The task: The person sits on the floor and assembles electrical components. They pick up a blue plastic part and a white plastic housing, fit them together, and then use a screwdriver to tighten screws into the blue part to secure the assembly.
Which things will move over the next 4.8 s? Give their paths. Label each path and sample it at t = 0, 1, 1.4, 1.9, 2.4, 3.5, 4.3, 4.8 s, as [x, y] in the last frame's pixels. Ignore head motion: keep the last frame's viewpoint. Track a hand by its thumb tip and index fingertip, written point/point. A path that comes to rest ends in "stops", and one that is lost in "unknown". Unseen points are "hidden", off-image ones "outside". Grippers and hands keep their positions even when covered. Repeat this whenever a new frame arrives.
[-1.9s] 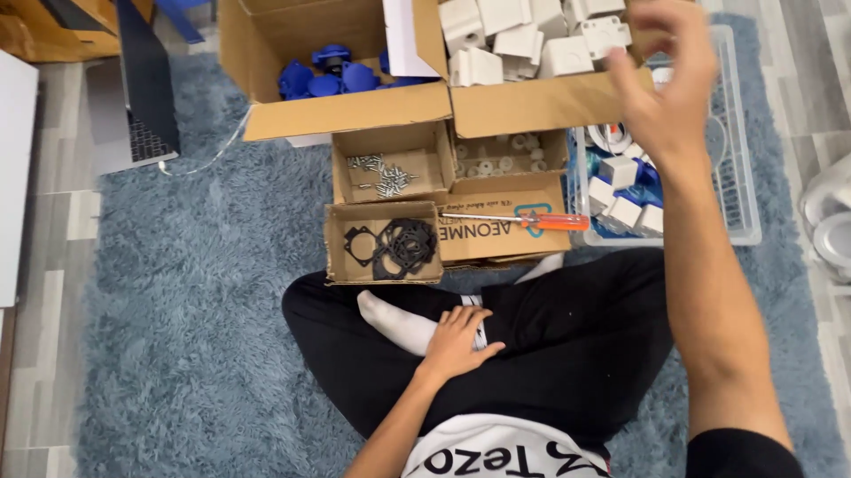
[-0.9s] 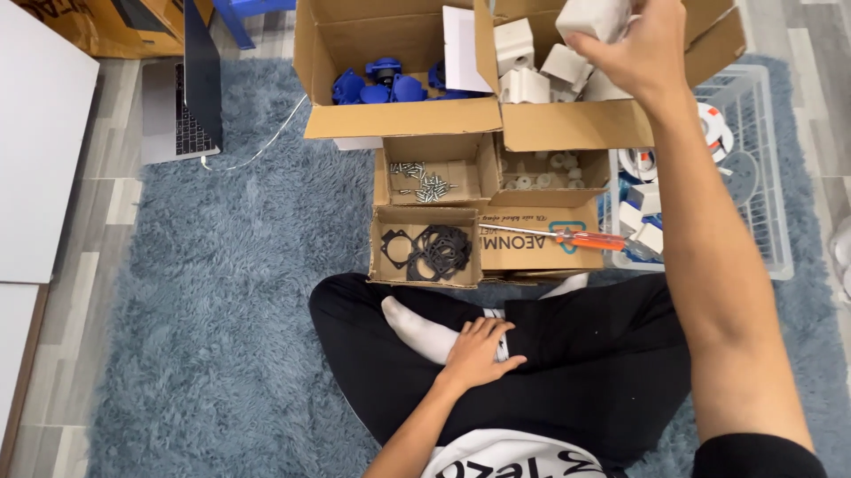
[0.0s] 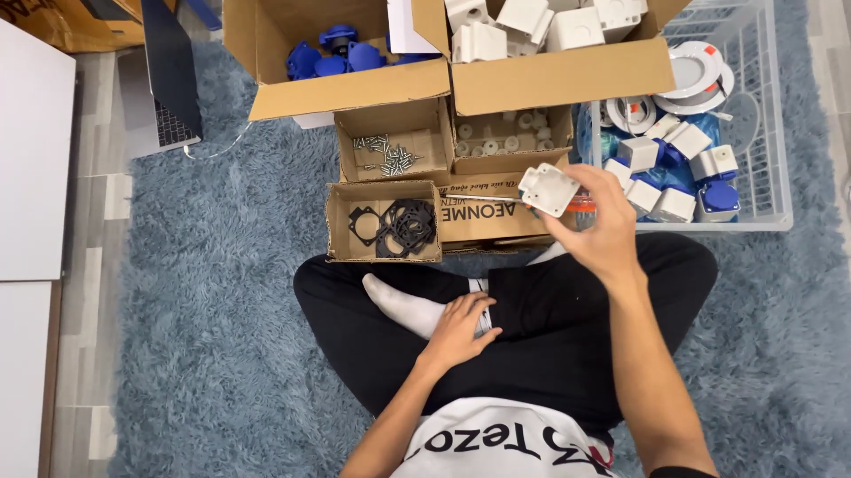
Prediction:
white plastic housing: [548, 190] [503, 219] [508, 220] [509, 215] [509, 215] [509, 215] [509, 215] [549, 210]
black rubber gasket: hidden hidden hidden hidden [538, 280] [596, 169] [544, 188] [589, 183]
blue socket with flip lid: hidden hidden hidden hidden hidden hidden [482, 318] [503, 270]
left hand: [497, 332]/[495, 303] [392, 226]/[395, 218] [397, 223]/[398, 214] [394, 228]/[398, 222] [411, 158]/[445, 150] unknown
right hand: [544, 208]/[566, 173] [500, 240]/[515, 203] [507, 239]/[525, 205] [512, 255]/[537, 216] [562, 269]/[555, 264] [552, 202]/[567, 178] [507, 241]/[526, 197] [542, 233]/[563, 193]

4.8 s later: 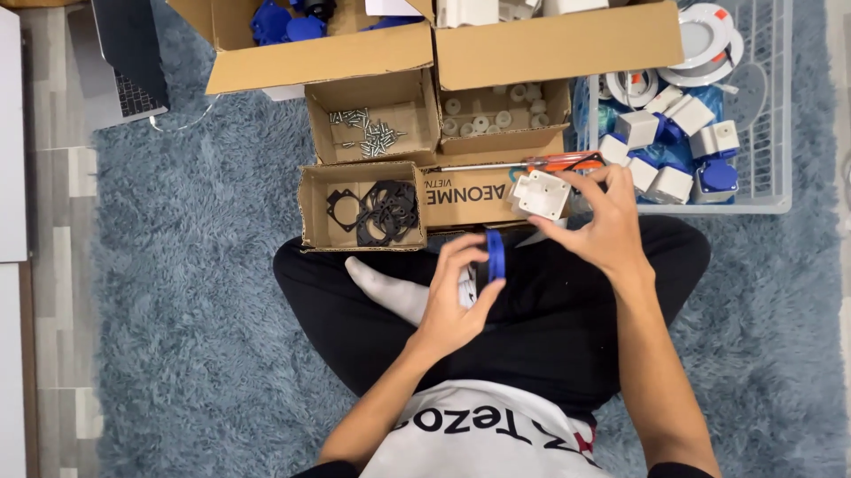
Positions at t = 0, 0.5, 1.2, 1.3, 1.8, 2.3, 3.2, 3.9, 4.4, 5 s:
black rubber gasket: [585, 166] [594, 221] [513, 257] [515, 257] [525, 249] [513, 242] [478, 207] [479, 205] [478, 205] [489, 224]
blue socket with flip lid: [491, 262] [478, 221] [474, 211] [474, 211] [479, 210] [475, 209] [477, 204] [478, 204] [478, 205] [489, 222]
left hand: [502, 283]/[485, 257] [478, 235]/[480, 198] [472, 268]/[478, 241] [461, 259]/[473, 232] [485, 230]/[473, 200] [488, 260]/[495, 246] [465, 223]/[471, 218] [463, 220]/[470, 213] [470, 224]/[469, 215] [495, 243]/[474, 236]
right hand: [533, 219]/[557, 177] [597, 235]/[609, 218] [522, 261]/[530, 244] [529, 259]/[548, 246] [541, 248]/[554, 245] [527, 225]/[536, 219] [500, 218]/[493, 216] [501, 213]/[491, 210] [499, 214]/[492, 212] [507, 235]/[504, 235]

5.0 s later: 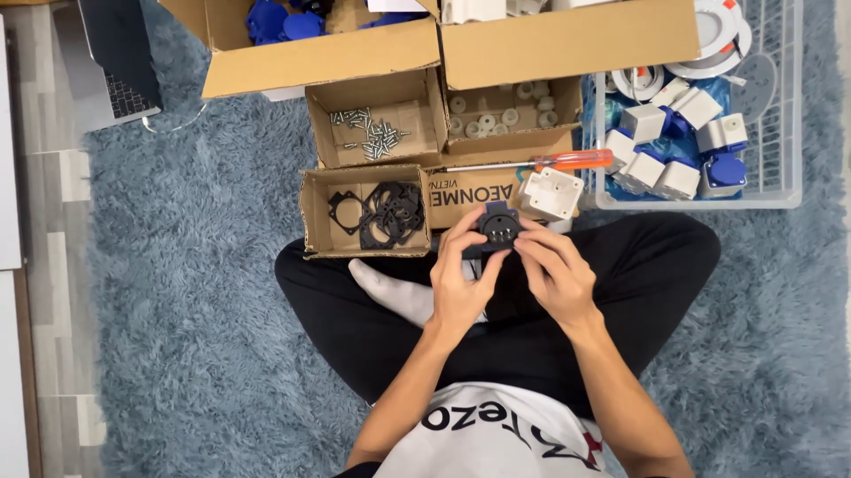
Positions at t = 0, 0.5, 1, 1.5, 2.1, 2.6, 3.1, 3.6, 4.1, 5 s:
black rubber gasket: [499, 228] [508, 280] [508, 298] [507, 304] [496, 301] [496, 317] [491, 307] [491, 303] [493, 301] [487, 298]
blue socket with flip lid: [499, 227] [508, 280] [508, 302] [507, 308] [496, 306] [496, 318] [490, 304] [490, 300] stops
left hand: [505, 247]/[483, 241] [520, 303]/[491, 289] [515, 326]/[490, 305] [508, 340]/[502, 326] [491, 331]/[485, 320] [484, 343]/[491, 351] [495, 334]/[465, 283] [491, 324]/[476, 281] [488, 322]/[480, 286] [467, 290]/[462, 284]
right hand: [517, 240]/[515, 240] [529, 291]/[531, 295] [530, 317]/[526, 313] [533, 320]/[525, 315] [516, 326]/[517, 318] [520, 331]/[519, 333] [512, 331]/[518, 317] [515, 292]/[510, 283] [513, 287]/[511, 280] [512, 311]/[506, 282]

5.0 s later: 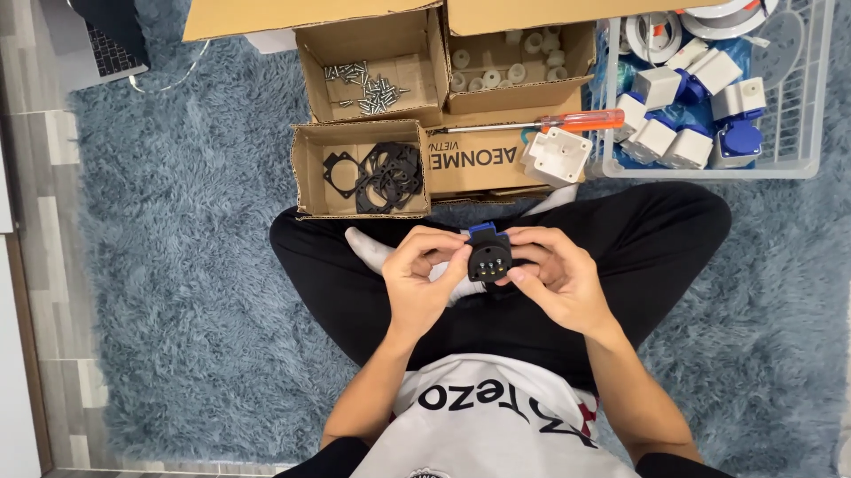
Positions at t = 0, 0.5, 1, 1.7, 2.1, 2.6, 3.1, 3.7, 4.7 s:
white plastic housing: [557, 155] [557, 155] [557, 155] [538, 164] [521, 166] [519, 166] [503, 195] [494, 274] [427, 277]
black rubber gasket: [488, 256] [501, 247] [556, 238] hidden hidden hidden hidden hidden hidden
blue socket with flip lid: [488, 254] [501, 246] [558, 237] [547, 158] [523, 162] [523, 166] [507, 221] [485, 301] [414, 296]
left hand: [468, 248]/[462, 241] [493, 266]/[482, 241] [561, 270]/[552, 209] [529, 185]/[521, 133] [509, 185]/[497, 141] [510, 186]/[519, 153] [520, 237]/[498, 169] [490, 320]/[493, 240] [407, 308]/[414, 244]
right hand: [514, 271]/[509, 240] [523, 263]/[523, 234] [578, 254]/[574, 220] [544, 179]/[552, 150] [525, 181]/[525, 157] [524, 184]/[521, 158] [521, 228]/[517, 209] [499, 94]/[489, 77] [498, 58]/[490, 53]

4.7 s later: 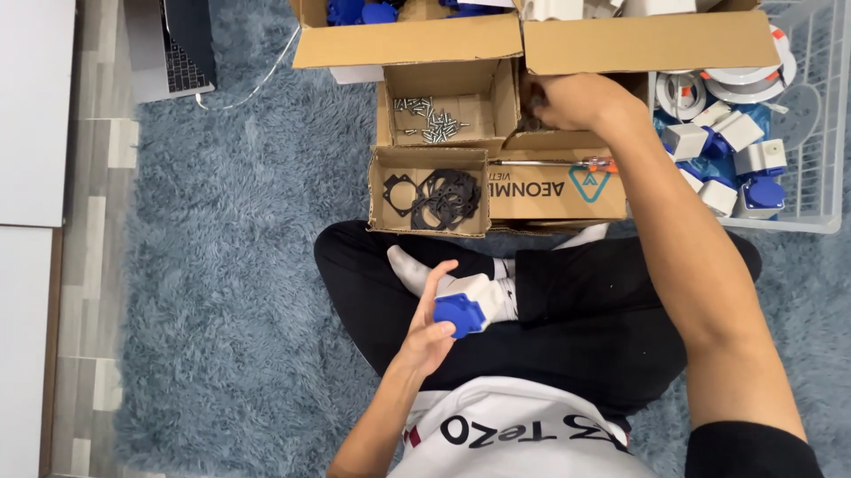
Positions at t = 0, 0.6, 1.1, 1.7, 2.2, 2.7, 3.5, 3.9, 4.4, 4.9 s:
white plastic housing: [472, 297] [476, 276] [489, 280] [504, 282] [508, 283] [511, 293] [524, 300] [533, 310] [549, 311] [560, 317]
blue socket with flip lid: [457, 315] [451, 282] [473, 292] [502, 303] [500, 302] [502, 308] [529, 326] [538, 334] [554, 335] [561, 340]
small white threaded plug: hidden [523, 264] [515, 279] [531, 291] [533, 290] [535, 303] [549, 307] [556, 311] [567, 316] [581, 322]
left hand: [453, 325]/[457, 267] [432, 284]/[455, 253] [458, 298]/[467, 256] [491, 318]/[490, 264] [486, 311]/[492, 261] [488, 322]/[497, 272] [518, 360]/[505, 282] [522, 360]/[524, 298] [522, 356]/[546, 320] [533, 364]/[547, 312]
right hand: [548, 108]/[540, 103] [530, 273]/[525, 269] [518, 288]/[515, 281] [534, 297]/[532, 288] [534, 298]/[530, 289] [535, 316]/[535, 307] [553, 314]/[546, 298] [561, 320]/[544, 311] [580, 303]/[552, 320] [639, 277]/[559, 283]

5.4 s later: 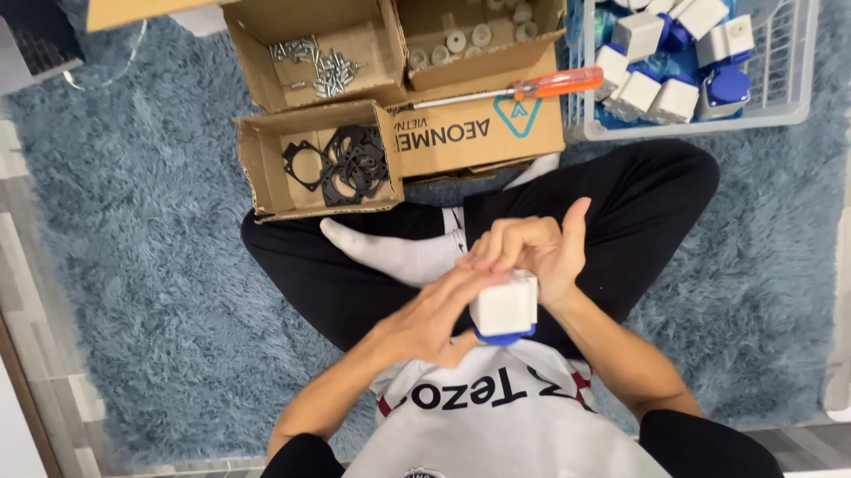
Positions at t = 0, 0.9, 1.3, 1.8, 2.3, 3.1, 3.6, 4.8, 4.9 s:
white plastic housing: [504, 304] [479, 261] [491, 265] [484, 176] [476, 144] [473, 153] stops
blue socket with flip lid: [505, 335] [483, 298] [499, 297] [496, 182] [480, 141] stops
orange-handled screwdriver: [527, 89] [527, 89] [527, 89] [527, 89] [537, 99] [490, 55] [359, 27] [575, 206] [575, 209]
small metal screw: hidden hidden hidden hidden hidden [306, 48] hidden [366, 236] [369, 239]
left hand: [495, 331]/[503, 273] [484, 318]/[456, 235] [496, 297]/[486, 254] [496, 190]/[487, 158] [476, 146]/[457, 109] [407, 240]/[402, 224] [402, 225]/[401, 220] [381, 247]/[370, 225] [380, 242]/[378, 228]
right hand: [594, 205]/[505, 275] [522, 262]/[509, 258] [521, 209]/[512, 260] [550, 121]/[575, 89] [550, 114]/[563, 86] [541, 70]/[591, 39] [380, 37]/[396, 14] [672, 196]/[703, 169] [671, 196]/[703, 169]

